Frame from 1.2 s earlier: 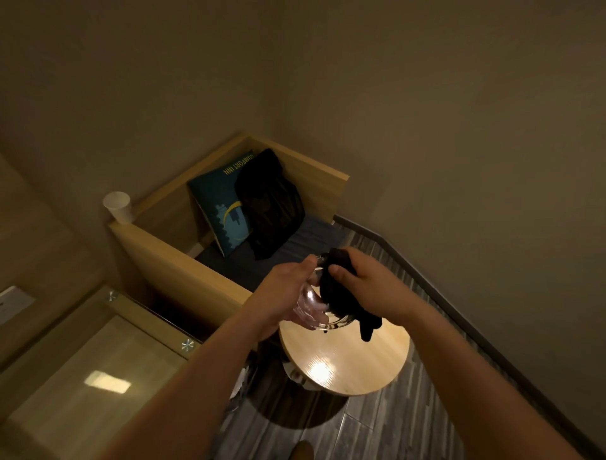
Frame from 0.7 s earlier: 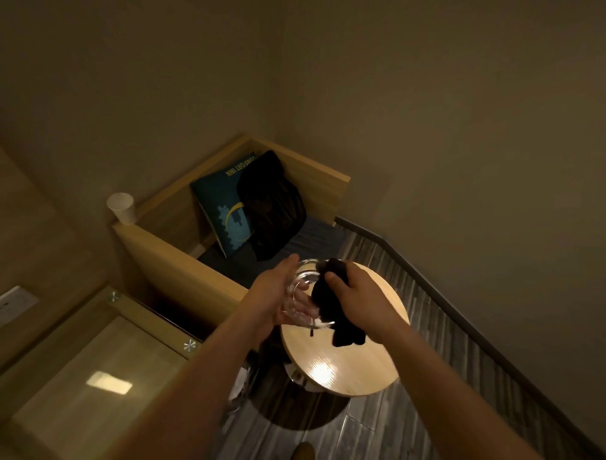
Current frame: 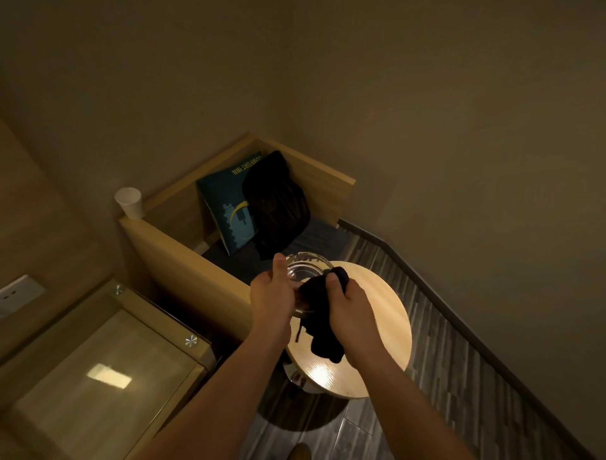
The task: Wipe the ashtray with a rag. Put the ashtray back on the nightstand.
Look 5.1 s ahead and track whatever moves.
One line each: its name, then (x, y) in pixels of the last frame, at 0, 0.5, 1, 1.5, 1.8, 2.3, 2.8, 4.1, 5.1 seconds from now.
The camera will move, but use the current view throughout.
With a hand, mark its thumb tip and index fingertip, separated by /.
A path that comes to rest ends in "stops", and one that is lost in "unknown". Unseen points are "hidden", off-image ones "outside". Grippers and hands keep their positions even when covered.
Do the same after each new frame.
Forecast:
clear glass ashtray: (307, 282) (304, 277) (309, 281) (311, 276) (307, 272) (306, 274) (306, 283) (297, 326) (148, 338)
black rag: (322, 313) (303, 265) (313, 274) (304, 274) (303, 269) (304, 269) (325, 283) (326, 341) (269, 333)
left hand: (281, 254)/(298, 270) (285, 263)/(306, 262) (281, 259)/(307, 268) (286, 253)/(304, 259) (280, 251)/(296, 258) (281, 253)/(298, 258) (281, 260)/(302, 267) (288, 312)/(293, 317) (111, 346)/(143, 334)
right hand: (333, 273)/(323, 283) (299, 284)/(296, 244) (299, 303)/(290, 271) (288, 302)/(289, 276) (282, 298)/(293, 267) (284, 311)/(293, 264) (334, 266)/(318, 275) (329, 337)/(337, 336) (167, 320)/(162, 314)

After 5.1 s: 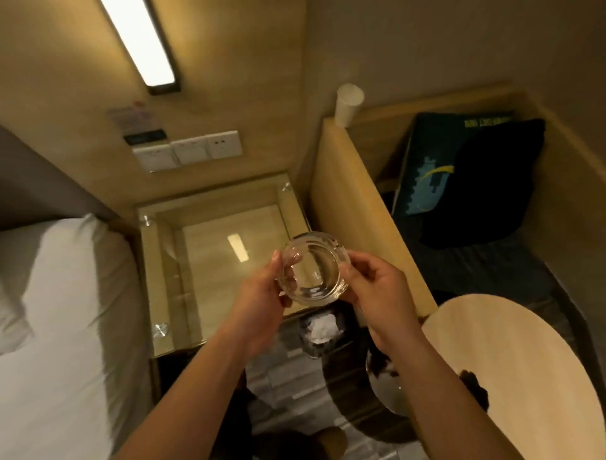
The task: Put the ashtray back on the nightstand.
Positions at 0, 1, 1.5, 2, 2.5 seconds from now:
clear glass ashtray: (312, 268) (122, 202) (144, 211) (155, 214) (155, 213)
left hand: (279, 252)/(309, 260) (96, 201)/(106, 207) (120, 213)/(129, 222) (130, 215)/(138, 224) (131, 215)/(137, 219)
right hand: (342, 263)/(338, 251) (136, 194)/(122, 192) (166, 205)/(157, 211) (174, 210)/(168, 215) (171, 207)/(167, 211)

